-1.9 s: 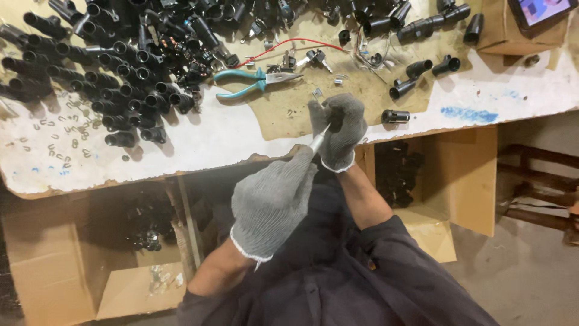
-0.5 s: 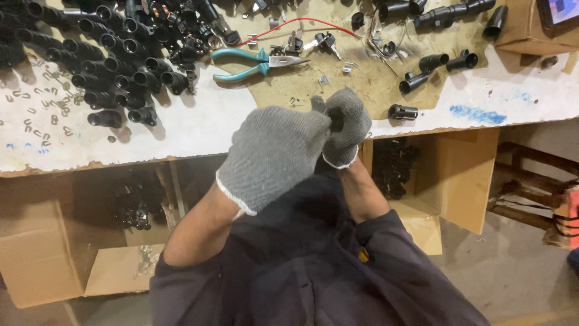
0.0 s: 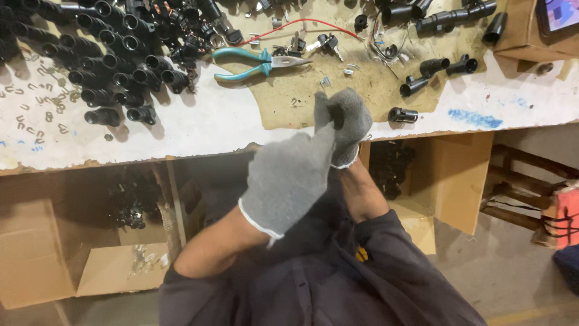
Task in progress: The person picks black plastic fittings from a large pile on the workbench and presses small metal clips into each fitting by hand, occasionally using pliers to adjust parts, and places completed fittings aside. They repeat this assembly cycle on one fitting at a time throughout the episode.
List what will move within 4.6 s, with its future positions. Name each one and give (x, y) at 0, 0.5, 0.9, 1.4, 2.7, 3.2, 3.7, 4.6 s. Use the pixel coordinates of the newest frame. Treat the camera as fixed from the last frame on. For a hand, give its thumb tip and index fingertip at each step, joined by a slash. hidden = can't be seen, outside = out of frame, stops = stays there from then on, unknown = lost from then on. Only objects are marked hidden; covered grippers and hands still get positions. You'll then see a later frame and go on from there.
pointed steel punch: hidden hidden hidden (282, 75) (297, 72) stops
black plastic lock housing: (337, 116) (356, 114) (371, 112) (390, 109) hidden hidden hidden hidden
silver lock cylinder with key: hidden hidden hidden (337, 104) (323, 96) (321, 107) (306, 105) (296, 125)
left hand: (322, 151)/(326, 124) (322, 147)/(325, 126) (318, 136)/(316, 121) (274, 103)/(271, 80) (319, 110)/(312, 94) (317, 117)/(315, 99) (301, 120)/(296, 106) (284, 128)/(282, 119)
right hand: (317, 93)/(332, 104) (299, 95)/(311, 105) (291, 96)/(305, 103) (376, 83)/(388, 87) (326, 102)/(326, 82) (320, 105)/(324, 95) (307, 109)/(308, 94) (297, 134)/(296, 117)

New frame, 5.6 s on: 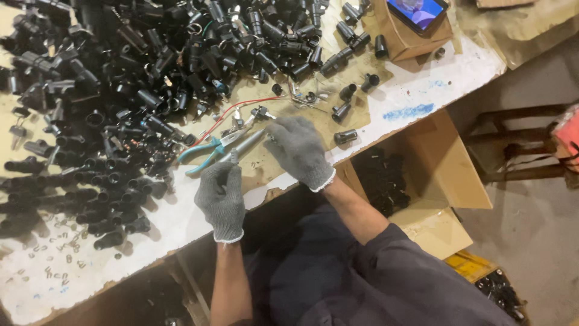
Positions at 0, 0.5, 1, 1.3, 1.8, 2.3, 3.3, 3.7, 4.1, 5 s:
silver lock cylinder with key: (233, 158) (162, 206) hidden hidden hidden (194, 176) (211, 189) stops
left hand: (236, 168)/(228, 166) (190, 195)/(184, 201) (182, 219)/(181, 216) (177, 221)/(172, 221) (178, 207)/(172, 209) (211, 178)/(206, 178) (192, 132)/(191, 134) (183, 123)/(180, 123) (206, 141)/(207, 137) (197, 117)/(196, 116)
right hand: (268, 143)/(270, 128) (268, 140)/(268, 130) (159, 188)/(146, 167) (163, 191)/(156, 176) (221, 188)/(216, 168) (264, 164)/(261, 147) (268, 150)/(265, 140) (261, 154)/(261, 143) (266, 151)/(264, 141) (271, 151)/(270, 144)

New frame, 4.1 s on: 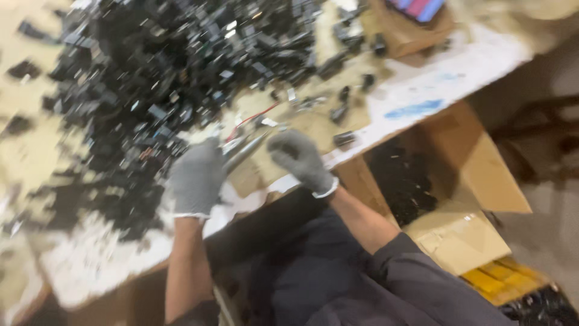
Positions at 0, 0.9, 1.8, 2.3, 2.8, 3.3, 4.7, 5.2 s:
silver lock cylinder with key: (214, 193) (214, 193) (214, 193) (214, 193) (214, 193) (200, 194) (267, 185) (276, 181)
black plastic lock housing: hidden hidden hidden (283, 171) (300, 158) (290, 157) (290, 170) (292, 171)
left hand: (217, 149)/(218, 145) (210, 127)/(209, 126) (267, 168)/(264, 161) (267, 171)/(263, 166) (243, 177)/(240, 171) (227, 195)/(211, 195) (263, 186)/(256, 179) (270, 178)/(264, 171)
right hand: (274, 156)/(271, 146) (278, 156)/(276, 149) (277, 158)/(274, 157) (276, 154)/(271, 163) (300, 138)/(292, 152) (299, 150)/(288, 148) (290, 148)/(281, 157) (291, 153)/(285, 159)

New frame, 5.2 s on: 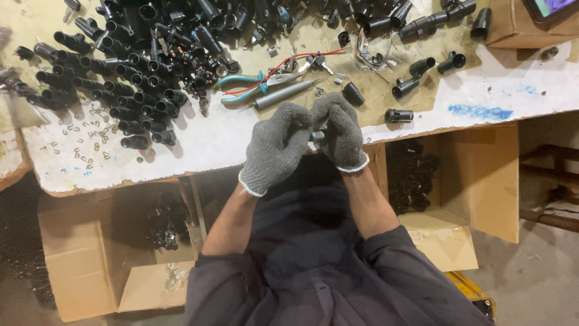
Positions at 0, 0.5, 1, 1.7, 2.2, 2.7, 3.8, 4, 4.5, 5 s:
silver lock cylinder with key: (317, 136) (300, 129) (264, 107) (267, 118) (267, 118) (267, 118) (265, 116) (260, 134) (311, 144) (320, 142)
black plastic lock housing: (327, 129) (336, 118) (326, 115) hidden hidden hidden hidden hidden hidden hidden
left hand: (307, 129)/(305, 119) (284, 129)/(283, 119) (259, 117)/(258, 111) (300, 136)/(295, 115) (289, 143)/(290, 128) (300, 143)/(308, 130) (261, 124)/(256, 118) (254, 139)/(253, 138) (302, 146)/(289, 150) (313, 134)/(300, 142)
right hand: (334, 109)/(324, 113) (349, 96)/(332, 98) (343, 104)/(327, 100) (299, 137)/(303, 126) (299, 132)/(296, 130) (313, 119)/(306, 132) (348, 107)/(334, 118) (336, 120)/(319, 121) (340, 119)/(329, 122) (334, 130)/(324, 129)

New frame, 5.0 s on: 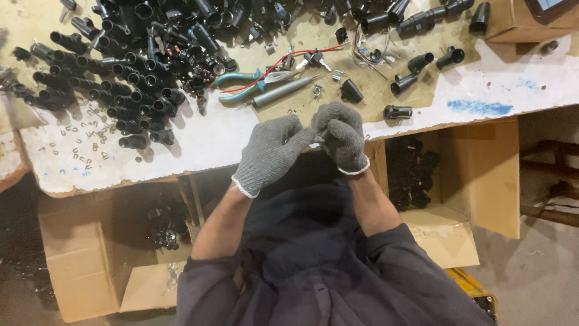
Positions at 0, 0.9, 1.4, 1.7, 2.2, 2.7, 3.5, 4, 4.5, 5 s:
silver lock cylinder with key: (318, 139) (316, 131) (318, 126) (313, 126) (305, 127) (286, 127) (290, 125) (297, 136) (301, 135) (288, 114)
left hand: (312, 131)/(298, 139) (311, 138)/(314, 127) (310, 138)/(314, 124) (304, 139)/(315, 122) (306, 135)/(303, 129) (279, 134)/(276, 124) (283, 133)/(280, 123) (292, 138)/(290, 128) (294, 142)/(291, 132) (284, 123)/(282, 114)
right hand: (332, 126)/(323, 126) (318, 109)/(316, 121) (324, 107)/(320, 120) (323, 108)/(321, 122) (313, 111)/(309, 120) (326, 110)/(313, 113) (313, 118)/(307, 121) (300, 130)/(299, 131) (309, 120)/(304, 124) (331, 109)/(320, 117)

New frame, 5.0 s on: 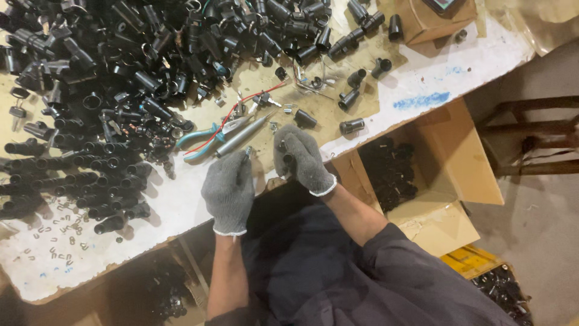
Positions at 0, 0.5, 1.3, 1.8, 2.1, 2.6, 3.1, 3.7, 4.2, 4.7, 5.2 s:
black plastic lock housing: (289, 162) (293, 167) hidden hidden hidden hidden hidden (266, 174) (268, 167) (277, 172) (276, 173)
small shiny metal clip: hidden hidden hidden hidden hidden hidden hidden (252, 174) (252, 175) (257, 180) (263, 180)
left hand: (247, 161)/(242, 154) (253, 160)/(241, 150) (264, 180)/(256, 165) (257, 175)/(253, 164) (258, 178)/(252, 165) (261, 186)/(256, 174) (257, 186)/(255, 175) (249, 177)/(247, 170) (248, 177)/(246, 170) (257, 184)/(251, 175) (261, 185)/(255, 174)
right hand: (287, 137)/(279, 146) (289, 142)/(284, 154) (260, 173)/(262, 173) (265, 177)/(262, 176) (261, 174)/(263, 175) (257, 182)/(264, 185) (259, 181)/(263, 184) (257, 188)/(251, 168) (259, 177)/(258, 165) (267, 186)/(264, 167) (265, 187)/(264, 166)

